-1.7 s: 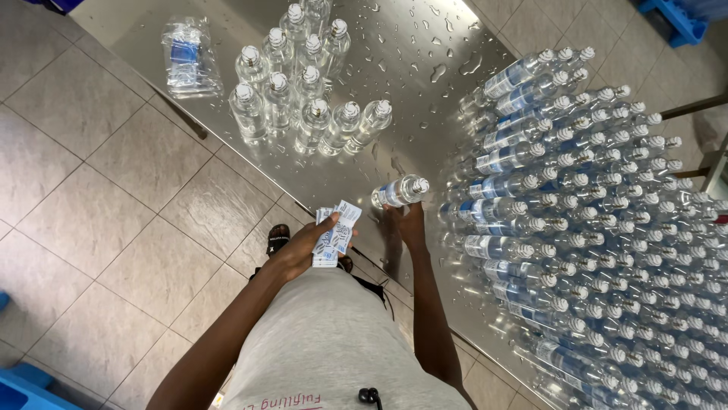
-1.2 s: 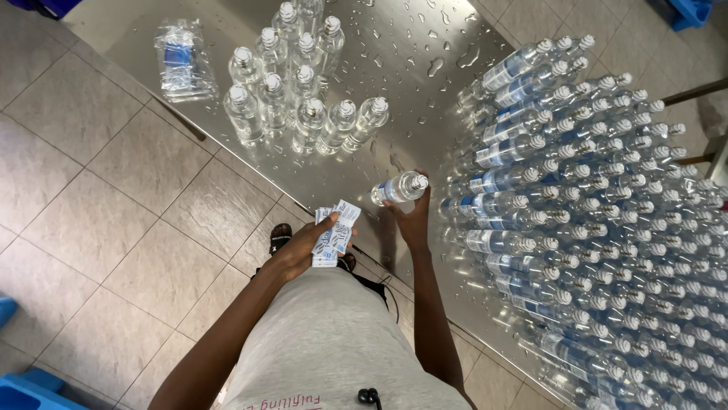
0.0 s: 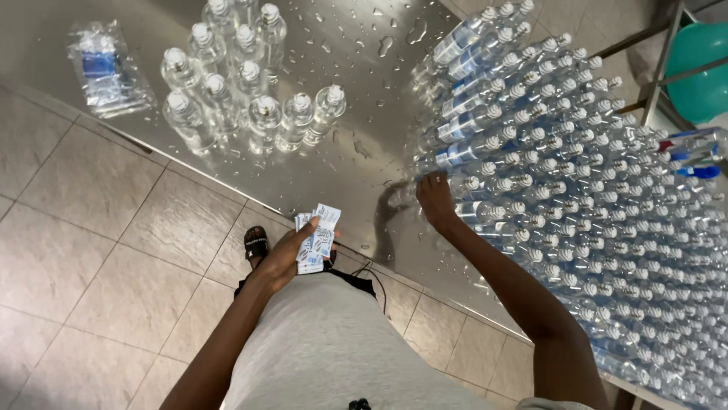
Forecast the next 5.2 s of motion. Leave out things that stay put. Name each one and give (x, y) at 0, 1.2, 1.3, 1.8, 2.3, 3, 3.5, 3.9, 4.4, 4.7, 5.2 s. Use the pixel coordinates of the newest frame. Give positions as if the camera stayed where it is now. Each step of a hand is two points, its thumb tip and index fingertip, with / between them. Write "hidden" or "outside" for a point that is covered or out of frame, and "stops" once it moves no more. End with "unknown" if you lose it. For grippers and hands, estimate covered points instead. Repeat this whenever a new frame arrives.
stack of blue and white labels: (315, 239) (294, 239) (291, 238) (315, 241) (314, 249) (301, 247) (300, 242) (299, 240) (301, 238) (301, 240) (286, 241)
clear water bottle: (324, 114) (325, 110) (329, 118) (347, 175) stops
blue and white label sleeve: hidden hidden hidden (329, 226) (340, 232) (369, 143) (371, 153) (368, 160) (359, 159) (357, 160) (348, 170)
left hand: (319, 220)/(334, 241) (295, 219)/(314, 238) (291, 219)/(311, 237) (323, 225)/(335, 244) (325, 228)/(338, 246) (304, 226)/(327, 239) (304, 222)/(326, 235) (301, 221)/(324, 234) (302, 218)/(324, 232) (304, 218)/(325, 233) (286, 220)/(310, 232)
right hand: (427, 194)/(424, 185) (295, 126)/(330, 84) (302, 133)/(338, 96) (353, 219)/(357, 208) (358, 225)/(360, 214) (386, 163)/(391, 149) (387, 166)/(391, 150) (385, 163)/(389, 149) (371, 190)/(381, 167) (357, 180)/(382, 143) (341, 192)/(372, 151)

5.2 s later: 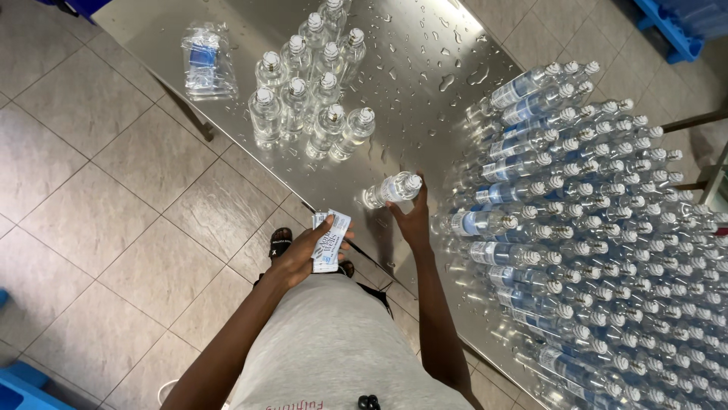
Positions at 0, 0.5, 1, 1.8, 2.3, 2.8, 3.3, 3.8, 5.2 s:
stack of blue and white labels: (329, 241) (312, 233) (297, 220) (338, 216) (339, 202) (331, 201) (311, 195) (335, 190) (330, 194)
clear water bottle: (391, 190) (394, 191) (395, 188) (491, 174) stops
clear water bottle: (356, 131) (356, 131) (356, 131) (356, 131) (384, 162) (392, 159) (392, 159) (392, 159) (390, 165)
blue and white label sleeve: (397, 189) (386, 194) (384, 191) (475, 177) stops
blue and white label sleeve: hidden hidden hidden hidden hidden (338, 204) (330, 193) (391, 166) (386, 167)
left hand: (334, 221)/(351, 238) (319, 212)/(336, 230) (306, 199)/(320, 223) (348, 196)/(358, 221) (353, 191)/(361, 207) (349, 194)/(352, 217) (328, 178)/(335, 209) (346, 167)/(358, 194) (336, 172)/(350, 195)
right hand: (385, 208)/(422, 176) (375, 209)/(402, 185) (381, 205)/(424, 181) (411, 165)/(453, 145) (362, 171)/(397, 163) (348, 206)/(362, 190) (350, 196)/(356, 182) (408, 166)/(407, 154) (380, 180)/(413, 155)

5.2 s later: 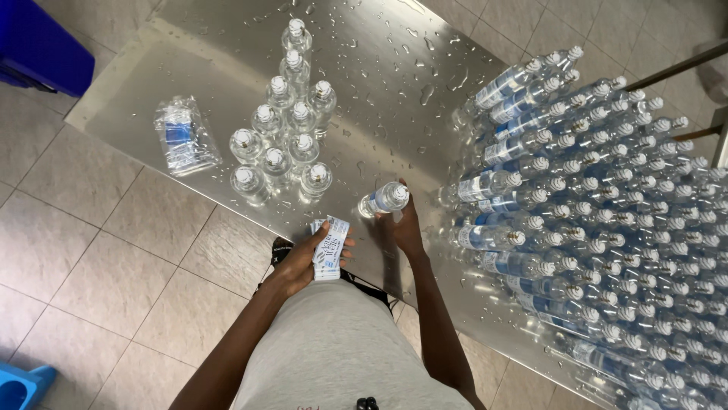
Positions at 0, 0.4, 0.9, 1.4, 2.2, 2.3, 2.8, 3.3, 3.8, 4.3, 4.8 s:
stack of blue and white labels: (329, 248) (322, 251) (321, 253) (320, 253) (324, 252) (329, 252) (321, 250) (309, 250) (335, 256) (331, 261) (332, 248)
clear water bottle: (383, 200) (384, 200) (384, 199) (385, 199) (385, 200) (386, 198) (484, 189) hidden hidden hidden hidden
clear water bottle: (315, 182) (315, 182) (315, 182) (315, 182) (315, 182) (315, 182) (315, 182) (339, 185) (388, 191) stops
blue and white label sleeve: (380, 202) (377, 202) (378, 202) (378, 202) (375, 202) (376, 200) (469, 191) hidden hidden hidden hidden
blue and white label sleeve: hidden hidden hidden hidden hidden hidden hidden hidden (342, 248) (346, 251) (374, 227)
left hand: (329, 227)/(349, 242) (323, 229)/(342, 244) (324, 230)/(341, 246) (323, 230)/(339, 246) (326, 230)/(341, 247) (332, 230)/(348, 247) (321, 230)/(341, 244) (310, 231)/(335, 244) (340, 238)/(358, 257) (343, 237)/(356, 260) (335, 230)/(352, 248)
right hand: (376, 217)/(404, 184) (367, 218)/(396, 188) (362, 207)/(400, 194) (361, 206)/(404, 192) (376, 211)/(419, 188) (381, 208)/(405, 183) (452, 209)/(483, 189) (312, 194)/(351, 170) (366, 245)/(373, 228) (360, 242)/(361, 224) (387, 218)/(380, 210)

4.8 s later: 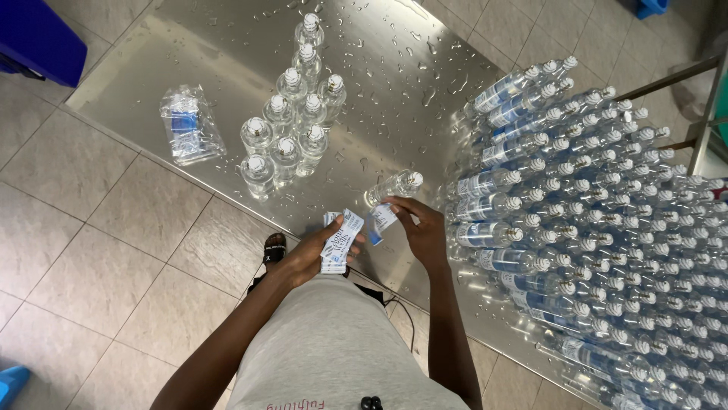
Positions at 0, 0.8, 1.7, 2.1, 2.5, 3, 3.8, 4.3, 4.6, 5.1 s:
stack of blue and white labels: (339, 241) (338, 240) (328, 238) (319, 237) (311, 233) (318, 235) (299, 243) (314, 234) (330, 238) (342, 252)
clear water bottle: (394, 188) (394, 188) (393, 189) (394, 190) (395, 190) (413, 172) hidden hidden hidden hidden
clear water bottle: (331, 98) (331, 98) (331, 98) (331, 98) (331, 98) (331, 98) (331, 98) (347, 137) (369, 189) (369, 189)
blue and white label sleeve: (382, 221) (407, 181) (390, 191) (385, 192) (385, 193) (402, 176) hidden hidden hidden hidden
left hand: (344, 223)/(359, 242) (343, 221)/(359, 237) (330, 219)/(348, 236) (321, 219)/(340, 235) (313, 213)/(332, 231) (322, 217)/(338, 237) (298, 224)/(318, 239) (317, 216)/(336, 232) (337, 219)/(353, 237) (352, 229)/(364, 252)
right hand: (395, 213)/(388, 205) (426, 200)/(431, 190) (385, 204)/(419, 174) (375, 208)/(405, 184) (373, 206)/(403, 187) (408, 180)/(440, 160) (433, 117)/(473, 86) (327, 151)/(357, 125) (359, 211)/(387, 190) (360, 245)/(364, 227)

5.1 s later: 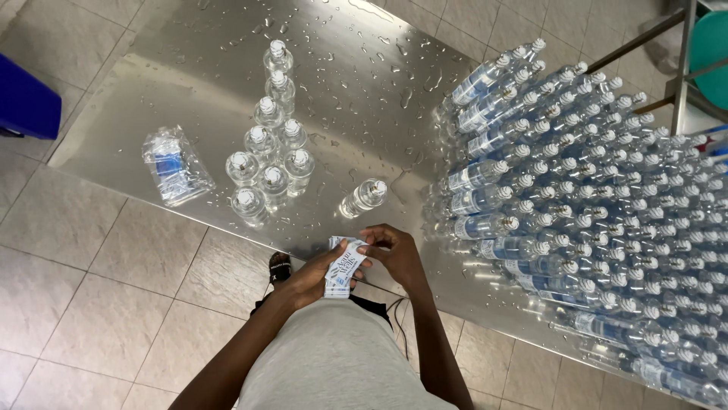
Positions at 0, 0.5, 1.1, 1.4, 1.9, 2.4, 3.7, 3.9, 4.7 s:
stack of blue and white labels: (344, 268) (330, 267) (327, 259) (328, 259) (322, 257) (315, 261) (312, 260) (314, 260) (301, 263)
blue and white label sleeve: (347, 262) (346, 251) (383, 197) (381, 181) (371, 190) (371, 194) (360, 201) (355, 204) hidden
left hand: (351, 244)/(366, 264) (334, 243)/(352, 257) (326, 239)/(347, 251) (327, 239)/(347, 252) (320, 240)/(341, 251) (311, 242)/(333, 253) (310, 241)/(331, 252) (311, 242)/(332, 254) (295, 243)/(320, 254)
right hand: (361, 257)/(362, 238) (368, 239)/(361, 231) (398, 189)/(394, 179) (400, 182)/(401, 174) (388, 213)/(394, 193) (369, 215)/(395, 177) (345, 214)/(379, 187) (362, 209)/(388, 182) (397, 151)/(409, 119)

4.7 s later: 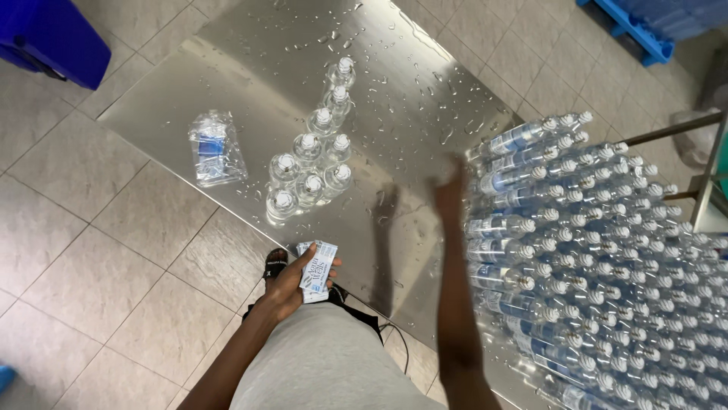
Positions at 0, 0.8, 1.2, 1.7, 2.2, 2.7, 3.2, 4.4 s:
stack of blue and white labels: (316, 271) (352, 275) (368, 287) (350, 283) (349, 273) (348, 272) (341, 272) (329, 274)
clear water bottle: (336, 181) (336, 181) (336, 181) (336, 181) (336, 181) (336, 181) (388, 223) (384, 226)
blue and white label sleeve: hidden hidden (372, 282) (369, 268) (397, 225) (396, 226) (391, 220) (371, 228)
left hand: (316, 250)/(336, 266) (363, 261)/(374, 278) (383, 268)/(390, 289) (364, 261)/(376, 279) (355, 257)/(369, 272) (352, 255)/(368, 270) (346, 256)/(360, 269) (332, 256)/(348, 270)
right hand: (430, 183)/(450, 156) (388, 260)/(394, 252) (385, 275)/(390, 259) (390, 264)/(387, 255) (419, 224)/(416, 220) (415, 240)/(421, 228) (381, 240)/(418, 209) (379, 239)/(418, 214)

